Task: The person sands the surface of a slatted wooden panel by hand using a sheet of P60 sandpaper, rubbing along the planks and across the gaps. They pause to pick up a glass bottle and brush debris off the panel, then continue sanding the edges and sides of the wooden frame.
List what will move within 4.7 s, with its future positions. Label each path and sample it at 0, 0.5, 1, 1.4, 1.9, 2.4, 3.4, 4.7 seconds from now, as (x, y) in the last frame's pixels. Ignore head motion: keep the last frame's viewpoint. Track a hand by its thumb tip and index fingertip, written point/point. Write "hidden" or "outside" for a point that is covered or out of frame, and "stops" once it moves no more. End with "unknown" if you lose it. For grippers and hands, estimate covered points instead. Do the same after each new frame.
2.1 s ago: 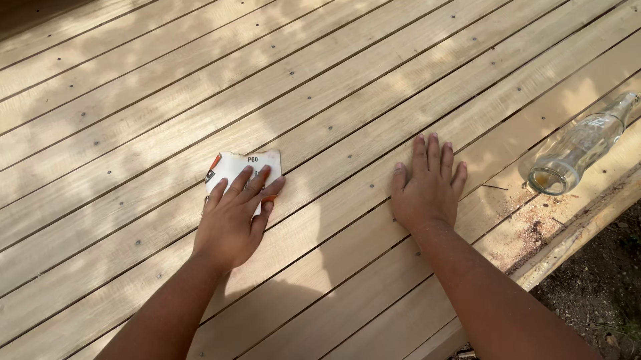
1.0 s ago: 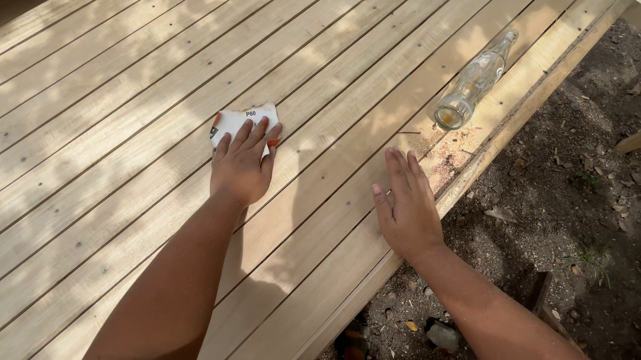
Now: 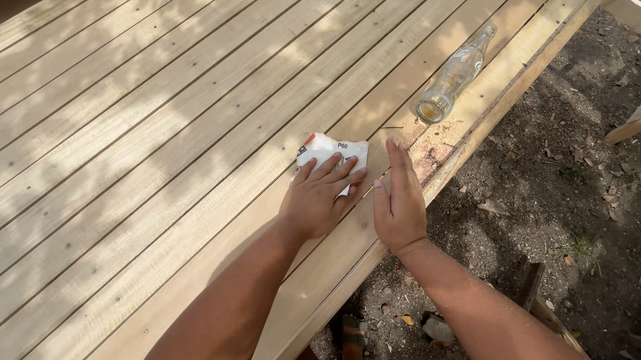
white-backed orange P60 sandpaper sheet: (332, 164) (253, 308) (355, 197) outside (157, 236) (153, 217) (1, 168) (46, 180)
left hand: (349, 202)/(364, 176) (275, 340)/(291, 322) (377, 237)/(386, 224) outside (213, 250)/(218, 216) (207, 231)/(201, 201) (85, 167)/(60, 144) (169, 96)/(75, 17)
right hand: (379, 183)/(393, 142) (365, 183)/(379, 143) (381, 173)/(394, 138) (266, 196)/(276, 165) (254, 203)/(263, 161) (243, 210)/(255, 168) (206, 175)/(224, 131) (206, 170)/(225, 119)

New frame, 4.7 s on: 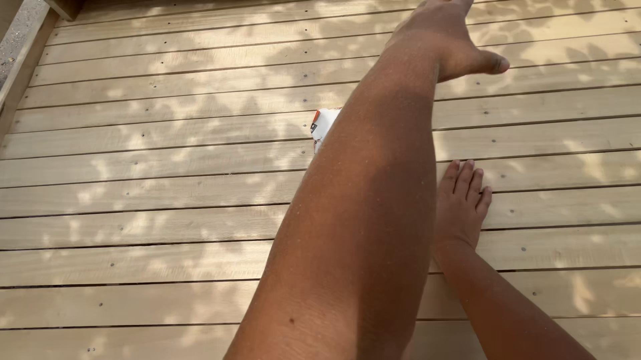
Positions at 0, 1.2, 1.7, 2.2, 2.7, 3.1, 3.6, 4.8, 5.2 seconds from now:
white-backed orange P60 sandpaper sheet: (324, 128) (316, 96) (314, 261) (318, 97) (313, 225) (310, 95) (314, 250) (341, 113) (359, 149)
left hand: (471, 131)/(447, 27) (338, 110)/(334, 87) (333, 275)/(343, 249) (339, 127)/(345, 99) (330, 245)/(342, 219) (335, 120)/(335, 99) (332, 261)/(344, 238) (354, 146)/(364, 118) (372, 180)/(386, 150)
right hand: (412, 190)/(461, 161) (414, 198)/(458, 171) (408, 192)/(451, 166) (411, 196)/(455, 168) (408, 193)/(450, 167) (411, 195)/(456, 167) (406, 192)/(449, 168) stops

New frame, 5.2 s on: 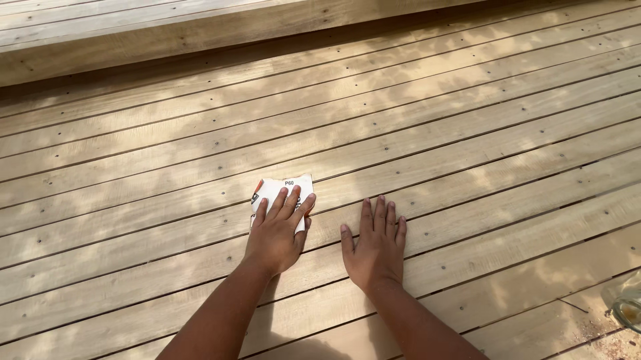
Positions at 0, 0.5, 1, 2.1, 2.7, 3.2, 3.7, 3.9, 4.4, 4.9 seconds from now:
white-backed orange P60 sandpaper sheet: (282, 203) (315, 332) (371, 269) (307, 136) (332, 286) (306, 192) (299, 203) (325, 283) (282, 180) (292, 232)
left hand: (305, 228)/(312, 196) (313, 330)/(321, 320) (270, 269)/(279, 273) (247, 265)/(223, 235) (248, 252)/(225, 227) (249, 262)/(226, 234) (240, 257)/(225, 233) (239, 252)/(225, 228) (241, 258)/(229, 232) (241, 251)/(228, 227)
right hand: (345, 228)/(371, 200) (369, 269)/(360, 283) (384, 272)/(376, 248) (283, 153)/(280, 130) (309, 323)/(298, 284) (283, 218)/(276, 189) (279, 236)/(269, 206) (307, 327)/(293, 287) (263, 208)/(254, 182) (279, 271)/(263, 241)

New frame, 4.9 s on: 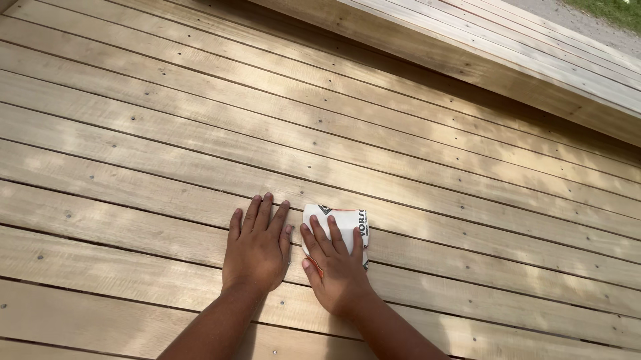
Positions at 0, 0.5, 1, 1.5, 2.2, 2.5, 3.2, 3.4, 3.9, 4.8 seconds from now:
white-backed orange P60 sandpaper sheet: (335, 235) (331, 197) (351, 234) (377, 216) (392, 320) (397, 301) (392, 190) (402, 256) (420, 261) (424, 300)
left hand: (289, 228)/(283, 200) (291, 231)/(285, 201) (291, 227)/(286, 198) (290, 231)/(285, 201) (282, 222)/(281, 193) (331, 236)/(322, 205) (336, 241)/(329, 207) (333, 236)/(327, 206) (325, 237)/(320, 206) (321, 228)/(315, 197)
right hand: (307, 262)/(305, 229) (303, 216)/(302, 186) (322, 259)/(322, 224) (349, 234)/(351, 204) (354, 348)/(362, 301) (363, 316)/(364, 279) (365, 202)/(365, 177) (371, 274)/(372, 241) (386, 275)/(392, 242) (390, 311)/(396, 275)

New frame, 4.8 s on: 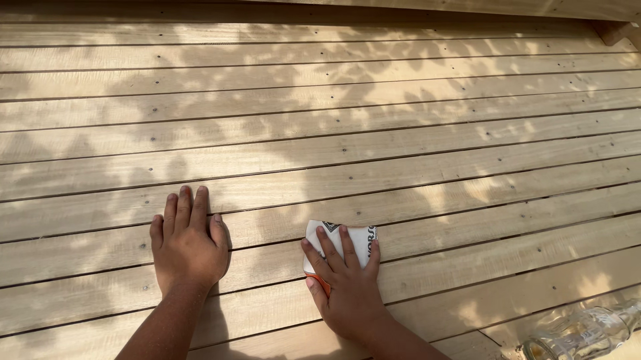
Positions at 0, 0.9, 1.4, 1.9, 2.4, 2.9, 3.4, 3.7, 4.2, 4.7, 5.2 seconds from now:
white-backed orange P60 sandpaper sheet: (340, 252) (351, 255) (343, 135) (346, 234) (356, 201) (360, 175) (357, 188) (354, 133) (346, 232) (347, 126) (341, 235)
left hand: (214, 219)/(199, 189) (214, 219)/(199, 188) (212, 225)/(196, 194) (212, 213)/(197, 186) (221, 222)/(205, 190) (223, 222)/(204, 191) (226, 221)/(208, 190) (225, 224)/(208, 193) (226, 217)/(209, 186) (226, 224)/(209, 193) (226, 219)/(208, 187)
right hand: (309, 276)/(305, 238) (318, 276)/(316, 238) (312, 150)/(315, 124) (313, 251)/(319, 214) (324, 216)/(328, 184) (329, 190)/(333, 162) (325, 201)/(328, 171) (325, 146)/(328, 122) (314, 249)/(315, 215) (319, 141)/(322, 116) (311, 254)/(312, 219)

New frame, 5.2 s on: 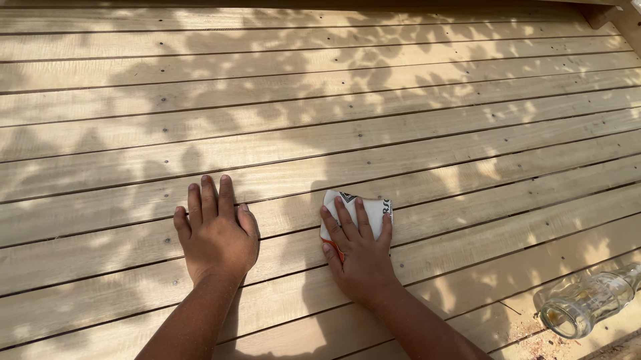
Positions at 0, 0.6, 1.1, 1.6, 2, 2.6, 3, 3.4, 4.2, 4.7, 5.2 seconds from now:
white-backed orange P60 sandpaper sheet: (356, 221) (348, 134) (349, 286) (351, 297) (365, 198) (359, 160) (369, 281) (365, 184) (353, 262) (353, 144) (355, 199)
left hand: (240, 211)/(219, 179) (241, 214)/(221, 182) (270, 231)/(258, 200) (291, 238)/(280, 206) (303, 230)/(297, 193) (304, 221)/(302, 185) (291, 214)/(293, 181) (273, 213)/(260, 178) (253, 216)/(243, 182) (231, 221)/(208, 187) (233, 216)/(211, 182)
right hand: (327, 242)/(326, 207) (320, 150)/(320, 122) (306, 322)/(319, 266) (322, 283)/(343, 245) (338, 187)/(358, 157) (333, 155)/(348, 125) (339, 272)/(354, 232) (337, 177)/(351, 143) (321, 262)/(326, 222) (329, 133)/(345, 101) (331, 195)/(333, 165)

